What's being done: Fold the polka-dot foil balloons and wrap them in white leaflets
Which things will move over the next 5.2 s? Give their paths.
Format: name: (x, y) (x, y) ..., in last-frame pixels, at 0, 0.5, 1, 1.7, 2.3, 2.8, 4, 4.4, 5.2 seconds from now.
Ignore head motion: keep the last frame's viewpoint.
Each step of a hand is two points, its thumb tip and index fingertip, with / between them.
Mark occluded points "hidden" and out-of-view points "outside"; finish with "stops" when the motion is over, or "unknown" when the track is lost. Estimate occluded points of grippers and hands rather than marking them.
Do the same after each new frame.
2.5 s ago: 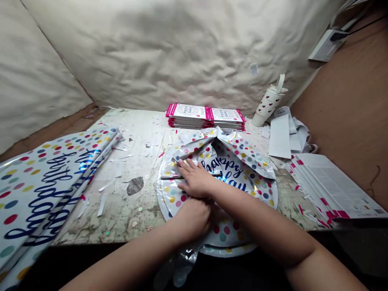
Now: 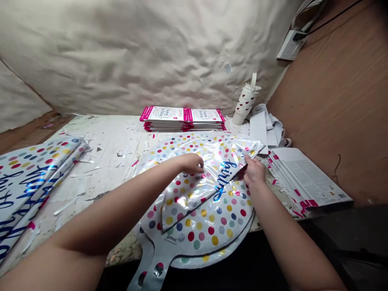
polka-dot happy birthday foil balloon: (205, 176) (201, 176) (192, 176) (184, 187) (186, 219) (189, 216) (185, 196) (195, 210) (201, 222)
left hand: (205, 172)/(204, 169) (227, 193)/(225, 171) unknown
right hand: (243, 154)/(245, 156) (248, 156)/(250, 155) (200, 204)/(187, 195) (181, 218)/(175, 208) (211, 208)/(203, 207) (228, 224)/(217, 226) (211, 219)/(199, 212) (230, 224)/(237, 193) (215, 227)/(207, 226)

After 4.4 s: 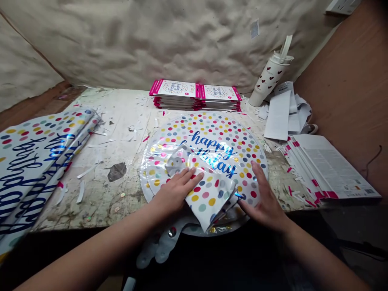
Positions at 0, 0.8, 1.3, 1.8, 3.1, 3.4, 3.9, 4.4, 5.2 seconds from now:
polka-dot happy birthday foil balloon: (203, 188) (209, 199) (210, 173) (212, 170) (214, 225) (211, 188) (250, 145) (236, 160) (238, 177)
white leaflet sleeve with pink trim: (336, 165) (336, 165) (336, 165) (336, 165) (221, 154) (196, 147) (213, 174) (202, 206) (201, 212)
left hand: (191, 193)/(202, 176) (194, 206)/(202, 203) (201, 172)/(194, 181) (193, 176)/(189, 176) (190, 206)/(199, 195) (205, 174)/(206, 171) (223, 205)/(226, 197) (214, 188)/(217, 188) (224, 191)/(222, 188)
right hand: (238, 204)/(250, 175) (223, 205)/(214, 203) (225, 165)/(224, 171) (209, 174)/(212, 157) (218, 191)/(213, 185) (224, 189)/(213, 170) (258, 146)/(254, 141) (243, 161)/(243, 158) (244, 177)/(243, 173)

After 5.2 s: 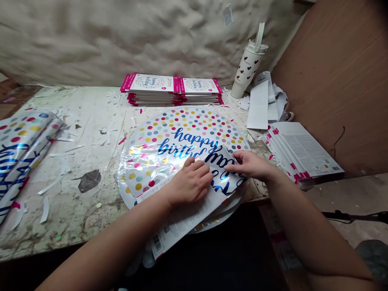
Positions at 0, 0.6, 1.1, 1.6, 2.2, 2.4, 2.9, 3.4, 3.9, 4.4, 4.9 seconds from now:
polka-dot happy birthday foil balloon: (221, 171) (212, 161) (199, 149) hidden hidden hidden hidden hidden hidden hidden hidden
white leaflet sleeve with pink trim: (185, 212) (192, 209) (201, 170) (194, 178) (205, 201) (206, 200) (207, 202) (186, 178) (187, 170) (179, 169) (179, 162)
left hand: (208, 187)/(207, 184) (204, 175)/(203, 176) (186, 164)/(173, 133) (192, 174)/(185, 151) (191, 181)/(190, 192) (193, 182)/(192, 194) (188, 180)/(189, 191) (191, 186)/(196, 208) (187, 194)/(181, 174) (175, 208)/(184, 199) (173, 190)/(182, 184)
right hand: (226, 170)/(226, 166) (216, 166)/(212, 164) (214, 165)/(210, 149) (211, 169)/(208, 146) (196, 175)/(191, 175) (197, 172)/(193, 175) (221, 181)/(215, 185) (196, 166)/(195, 145) (213, 188)/(200, 167) (204, 200)/(195, 195) (199, 188)/(191, 181)

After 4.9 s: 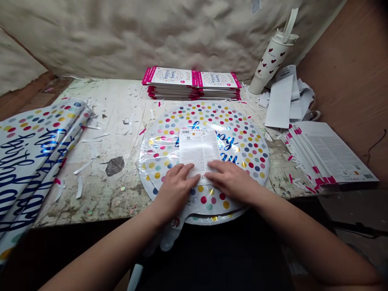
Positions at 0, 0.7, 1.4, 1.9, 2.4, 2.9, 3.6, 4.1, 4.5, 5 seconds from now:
white leaflet sleeve with pink trim: (199, 154) (204, 159) (209, 162) (242, 93) (214, 78) stops
polka-dot happy birthday foil balloon: (205, 154) (205, 154) (205, 154) (205, 154) (205, 154) (204, 151) (208, 152) (205, 155) (205, 131) (202, 128)
left hand: (190, 180)/(198, 176) (193, 178)/(195, 179) (198, 177)/(202, 182) (183, 161)/(197, 163) (200, 196)/(209, 186) (204, 205)/(202, 208) (155, 182)/(164, 161) (156, 184)/(178, 169) unknown
right hand: (214, 182)/(207, 174) (217, 188)/(206, 178) (225, 183)/(217, 188) (240, 112)/(235, 114) (212, 81)/(210, 90) (225, 217)/(214, 202) (242, 190)/(231, 190) (265, 168)/(252, 156) (255, 135)/(254, 143) (245, 125)/(253, 132)

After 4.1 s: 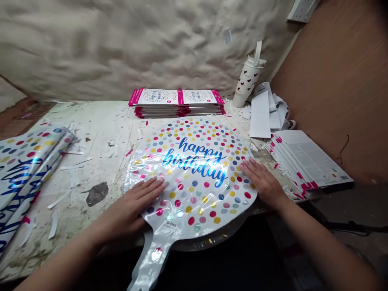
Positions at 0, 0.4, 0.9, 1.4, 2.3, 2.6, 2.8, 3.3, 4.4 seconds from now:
polka-dot happy birthday foil balloon: (194, 174) (194, 148) (190, 146) (190, 145) (177, 150) (163, 149) (163, 147) (163, 145) (192, 167)
right hand: (254, 180)/(240, 169) (240, 148)/(241, 155) (231, 139)/(239, 144) (182, 180)/(182, 160) (182, 158)/(187, 133) (150, 184)/(146, 166) (158, 183)/(144, 165) (164, 164)/(160, 165) (201, 195)/(185, 188)

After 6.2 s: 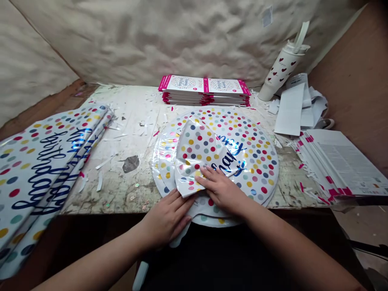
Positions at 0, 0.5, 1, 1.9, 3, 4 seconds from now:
polka-dot happy birthday foil balloon: (203, 158) (203, 157) (205, 168) (205, 173) (202, 162) (218, 189)
left hand: (188, 218)/(199, 198) (173, 210)/(177, 204) (187, 177)/(189, 177) (211, 150)/(222, 142) (202, 176)/(205, 155) (208, 194)/(223, 182)
right hand: (208, 188)/(196, 178) (201, 191)/(190, 180) (227, 185)/(211, 177) (228, 185)/(216, 179) (233, 155)/(236, 162) (237, 188)/(241, 166)

